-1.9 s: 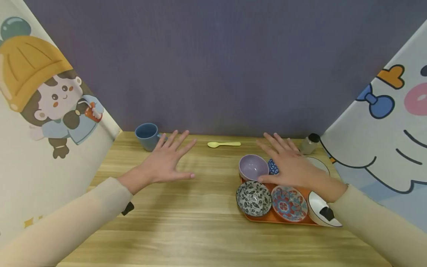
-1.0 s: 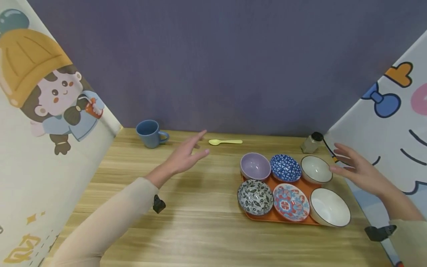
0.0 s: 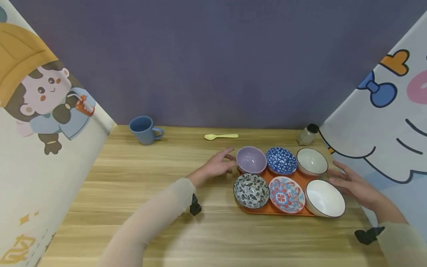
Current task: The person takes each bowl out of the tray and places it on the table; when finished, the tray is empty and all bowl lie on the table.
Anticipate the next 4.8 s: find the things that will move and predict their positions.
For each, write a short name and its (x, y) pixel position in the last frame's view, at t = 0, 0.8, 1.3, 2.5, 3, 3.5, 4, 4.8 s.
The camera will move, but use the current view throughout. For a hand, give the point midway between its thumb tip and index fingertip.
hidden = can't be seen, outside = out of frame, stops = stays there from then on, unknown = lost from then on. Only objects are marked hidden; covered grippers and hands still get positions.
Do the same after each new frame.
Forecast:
purple bowl: (252, 160) (252, 160) (251, 160) (248, 160) (238, 158) (213, 156) (187, 159) (156, 173)
small white bowl with dark rim: (312, 162) (312, 162) (312, 162) (312, 162) (312, 162) (312, 162) (312, 162) (293, 162)
left hand: (238, 155) (242, 158) (243, 157) (239, 154) (229, 150) (203, 149) (175, 154) (143, 169)
right hand: (335, 170) (333, 172) (333, 173) (329, 172) (327, 173) (321, 169) (320, 165) (315, 165)

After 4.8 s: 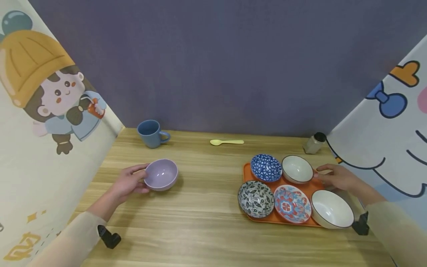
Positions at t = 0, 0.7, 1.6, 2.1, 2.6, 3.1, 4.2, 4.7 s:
purple bowl: (161, 175) (144, 177) (133, 170) (130, 169) stops
left hand: (148, 171) (131, 174) (118, 169) (115, 168) (114, 170) (112, 168) (198, 141) (233, 159)
right hand: (320, 174) (324, 177) (326, 182) stops

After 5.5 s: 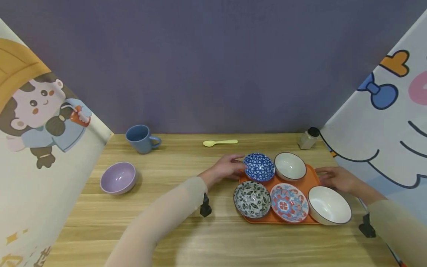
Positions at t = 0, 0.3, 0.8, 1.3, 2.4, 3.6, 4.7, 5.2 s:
blue patterned bowl: (259, 168) (259, 167) (259, 168) (260, 168) (247, 151) (182, 162) (163, 176) (161, 177)
left hand: (248, 162) (251, 163) (254, 164) (251, 162) (235, 148) (168, 163) (149, 180) (147, 180)

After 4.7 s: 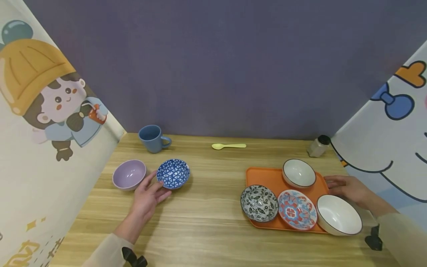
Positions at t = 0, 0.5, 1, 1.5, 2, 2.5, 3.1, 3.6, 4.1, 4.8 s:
left hand: (158, 178) (156, 178) (155, 179) (155, 189) (181, 176) (224, 155) (261, 157) (274, 159) (286, 163) (291, 165)

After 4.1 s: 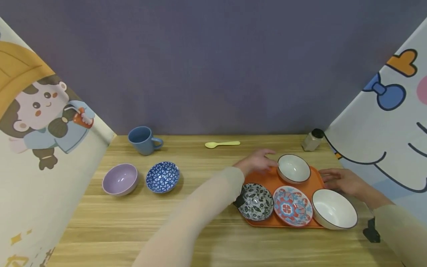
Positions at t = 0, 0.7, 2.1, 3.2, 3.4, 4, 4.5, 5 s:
small white bowl with dark rim: (294, 169) (294, 168) (296, 169) (289, 158) (281, 152) (244, 155) (223, 162) (214, 170)
left hand: (281, 160) (285, 162) (288, 164) (279, 152) (270, 146) (233, 150) (212, 161) (202, 170)

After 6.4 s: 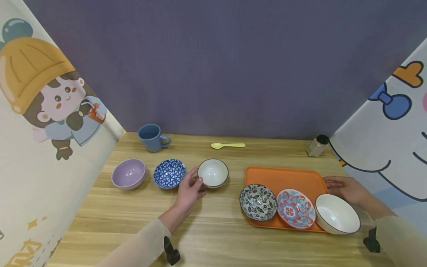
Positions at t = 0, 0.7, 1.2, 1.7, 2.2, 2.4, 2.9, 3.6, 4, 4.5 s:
black and white floral bowl: (258, 202) (258, 202) (258, 202) (258, 202) (258, 201) (258, 203) (258, 205) (260, 204) (257, 198) (227, 184)
left hand: (201, 174) (202, 189) (226, 198) (244, 197) (248, 197) (249, 198) (249, 200) (249, 198) (245, 193) (213, 180)

